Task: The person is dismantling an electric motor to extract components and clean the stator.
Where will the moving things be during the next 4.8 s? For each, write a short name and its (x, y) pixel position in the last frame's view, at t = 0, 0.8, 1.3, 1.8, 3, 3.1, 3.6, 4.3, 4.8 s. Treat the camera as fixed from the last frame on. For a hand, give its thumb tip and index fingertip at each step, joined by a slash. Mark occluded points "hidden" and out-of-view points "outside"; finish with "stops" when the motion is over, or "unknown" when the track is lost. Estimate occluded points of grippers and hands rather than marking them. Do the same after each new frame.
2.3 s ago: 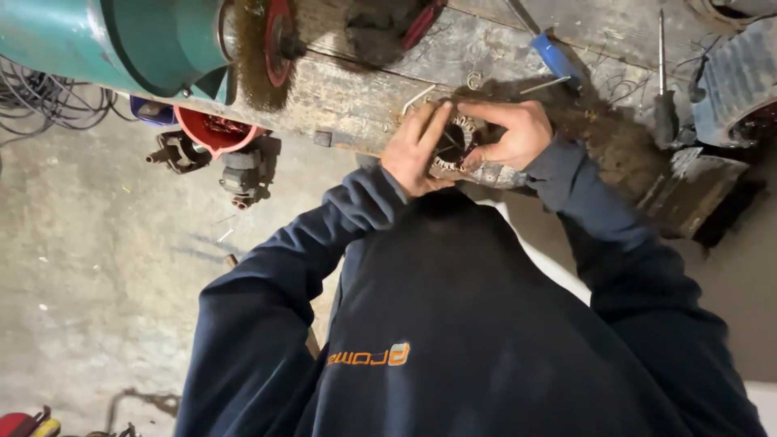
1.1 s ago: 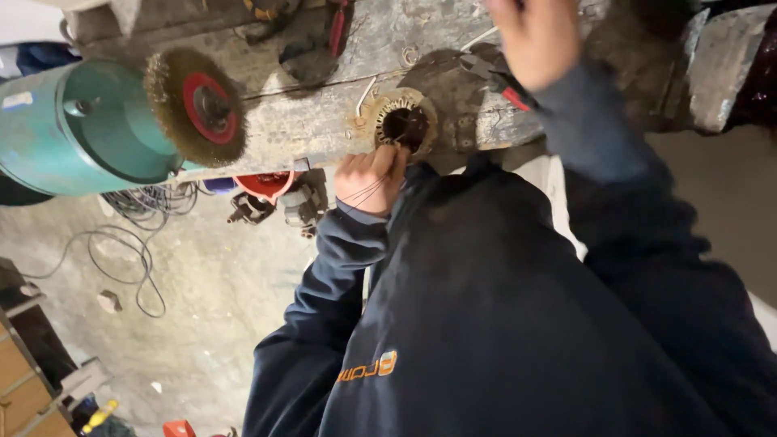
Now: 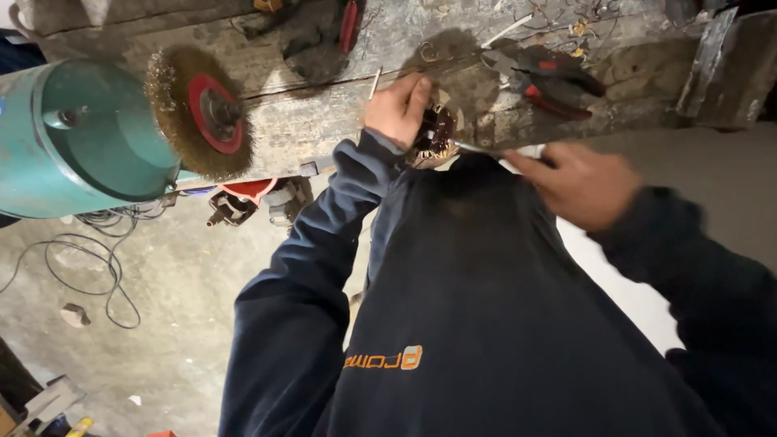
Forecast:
round slotted motor stator: (432, 131) (431, 128) (433, 128) (440, 124) (437, 123) (440, 118) (442, 124) (443, 110) (446, 115)
blue-handled screwdriver: (516, 158) (466, 174) (454, 163) (449, 166) (459, 166) (458, 161) (461, 168) (450, 150) (463, 152)
bundle of dark copper windings: (437, 129) (431, 132) (436, 128) (438, 124) (439, 128) (441, 123) (438, 126) (437, 110) (443, 117)
left hand: (424, 82)/(428, 82) (422, 69)/(425, 71) (435, 52)/(436, 67) (442, 52)/(442, 58) (433, 170)/(419, 66) (438, 174)/(418, 70) (442, 163)/(407, 66) (453, 151)/(417, 64) (452, 146)/(422, 61)
right hand: (532, 175)/(504, 150) (462, 193)/(476, 191) (445, 178)/(465, 183) (441, 175)/(457, 172) (465, 163)/(449, 177) (466, 161)/(449, 178) (469, 187)/(454, 205) (451, 165)/(432, 184) (459, 177)/(443, 185)

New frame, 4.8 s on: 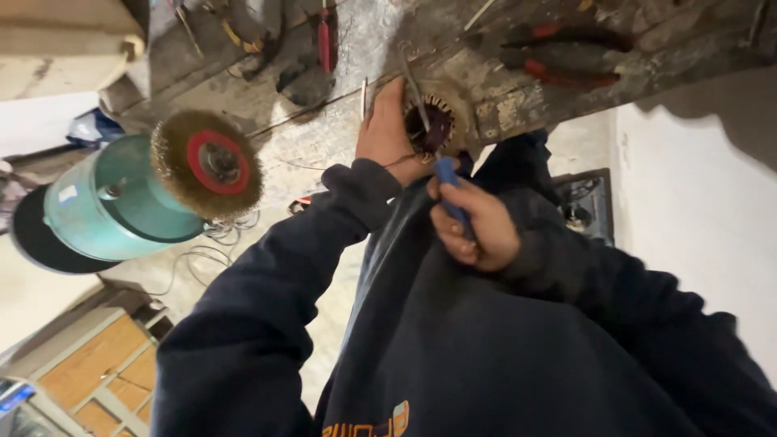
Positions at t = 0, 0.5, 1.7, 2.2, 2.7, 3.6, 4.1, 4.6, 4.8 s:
round slotted motor stator: (437, 121) (431, 127) (439, 127) (444, 135) (405, 126) (382, 115) (402, 136) stops
blue-handled screwdriver: (443, 165) (423, 156) (493, 2) outside stops
bundle of dark copper windings: (430, 126) (424, 133) hidden hidden (415, 187) (162, 169) (309, 197) (374, 200) (398, 185)
left hand: (446, 154)/(395, 75) (430, 148)/(398, 88) (462, 99)/(433, 90) (457, 124)/(444, 127) (389, 192)/(417, 189) (270, 235)/(285, 221) (299, 210)/(330, 214) (386, 230)/(384, 182) (408, 201)/(411, 158)
right hand: (447, 190)/(432, 201) (414, 172)/(399, 187) (515, 42)/outside (451, 169)/(455, 108) (409, 105)/(417, 61) (351, 127)/(369, 101) (375, 232)/(366, 162) (418, 233)/(427, 222) (435, 242)/(435, 232)

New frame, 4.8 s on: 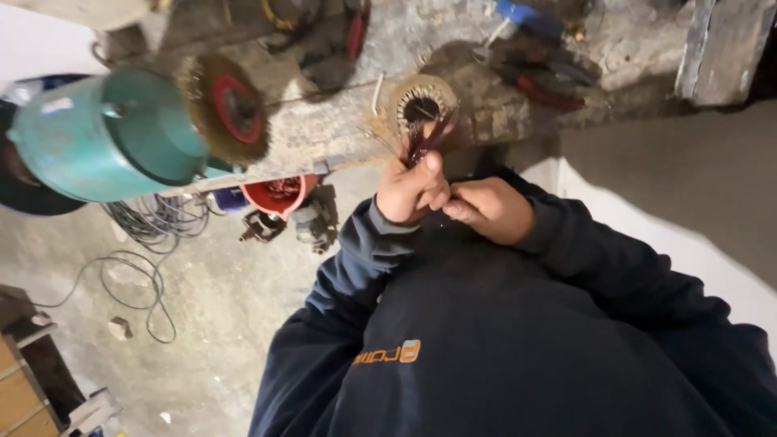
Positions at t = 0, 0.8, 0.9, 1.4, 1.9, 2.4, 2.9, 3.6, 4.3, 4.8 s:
bundle of dark copper windings: (421, 148) (429, 194) (419, 192) (407, 257) (391, 216) (426, 213) (463, 210) (457, 128) (473, 152) (449, 153)
left hand: (434, 159)/(439, 123) (434, 192)/(447, 179) (427, 201)/(441, 183) (421, 277)/(425, 233) (402, 241)/(404, 200) (471, 240)/(470, 211) (448, 193)/(469, 155) (433, 127)/(433, 64) (473, 137)/(512, 85) (435, 141)/(472, 119)
right hand: (445, 209)/(443, 204) (438, 240)/(442, 226) (433, 242)/(429, 222) (419, 247)/(399, 239) (425, 224)/(395, 218) (442, 194)/(425, 185) (462, 225)/(468, 217) (494, 191)/(495, 173) (495, 164)/(503, 149) (585, 201)/(589, 187)

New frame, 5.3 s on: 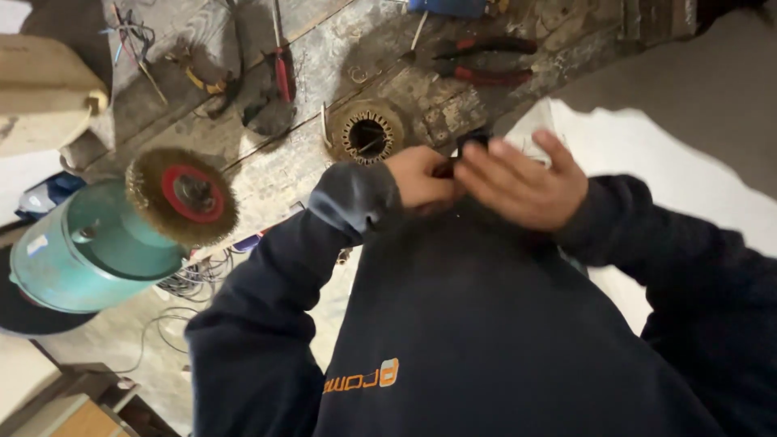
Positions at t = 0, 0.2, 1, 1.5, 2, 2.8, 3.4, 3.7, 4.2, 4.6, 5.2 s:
round slotted motor stator: (369, 134) (369, 134) (369, 134) (369, 134) (369, 134) (369, 134) (362, 141) (363, 141) (362, 153) (370, 140) (363, 144)
bundle of dark copper windings: (447, 174) (462, 185) (465, 170) (342, 170) (486, 137) hidden hidden hidden hidden hidden hidden
red and black pliers: (477, 61) (477, 61) (477, 61) (477, 61) (477, 61) (477, 61) (477, 61) (477, 61) (467, 73) (496, 88) (456, 136)
left hand: (458, 186)/(450, 190) (476, 212)/(464, 219) (427, 219)/(439, 131) (371, 164)/(372, 152) (525, 165)/(519, 105) (356, 182)/(337, 165) (394, 152)/(385, 151) (384, 158)/(380, 151) (349, 162)/(335, 160) (396, 145)/(385, 148) (293, 157)/(269, 140)
right hand: (490, 183)/(464, 165) (492, 166)/(477, 155) (505, 189)/(492, 203) (463, 192)/(461, 139) (507, 172)/(510, 144) (699, 1)/outside (469, 127)/(466, 120) (477, 124)/(475, 115) (464, 93)/(461, 48) (487, 125)/(496, 112) (474, 142)/(453, 112)

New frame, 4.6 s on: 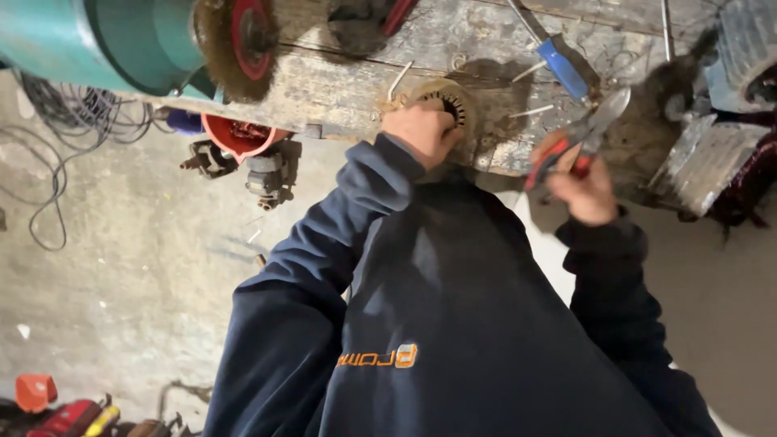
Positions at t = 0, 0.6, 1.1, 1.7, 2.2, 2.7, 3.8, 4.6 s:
red and black pliers: (573, 146) (512, 161) (493, 148) (490, 154) (492, 151) (492, 150) (492, 193) (499, 191)
left hand: (461, 132)/(446, 127) (373, 72)/(364, 41) (431, 161)/(451, 71) (431, 161)/(454, 73) (435, 156)/(457, 69) (435, 158)/(459, 73) (441, 161)/(464, 122) (446, 170)/(434, 81)
right hand: (553, 167)/(563, 163) (526, 174)/(531, 139) (515, 149)/(525, 119) (515, 161)/(516, 160) (515, 157)/(517, 151) (508, 157)/(515, 138) (491, 208)/(498, 172) (491, 214)/(498, 178)

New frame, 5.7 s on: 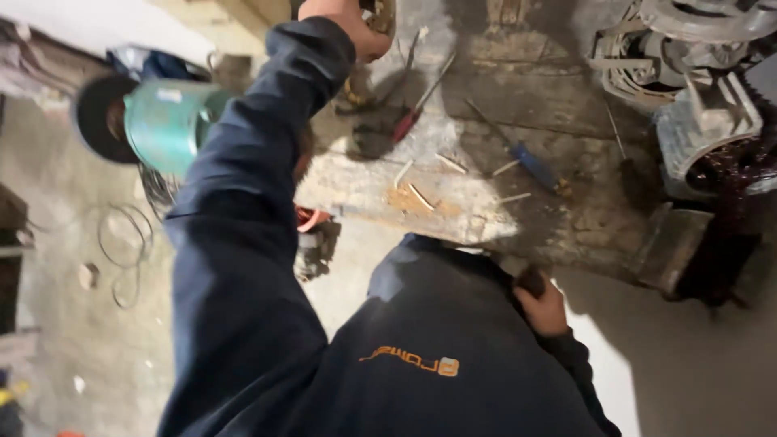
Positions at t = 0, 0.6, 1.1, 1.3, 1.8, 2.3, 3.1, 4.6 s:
round slotted motor stator: (376, 15) hidden hidden hidden (352, 25) (352, 25) (352, 25) hidden
red and black pliers: (527, 279) (499, 272) (520, 265) (514, 264) (504, 260) (496, 253) (504, 212) (498, 198)
curved wire bundle with yellow wrapping: (354, 93) (354, 93) (354, 93) (354, 93) (339, 93) (357, 105) (339, 142) (436, 201)
right hand: (517, 290)/(525, 273) (482, 277)/(492, 270) (503, 271)/(510, 262) (504, 265)/(518, 252) (493, 268)/(502, 248) (487, 262)/(499, 242) (498, 227)/(512, 199) (466, 205)/(466, 205)

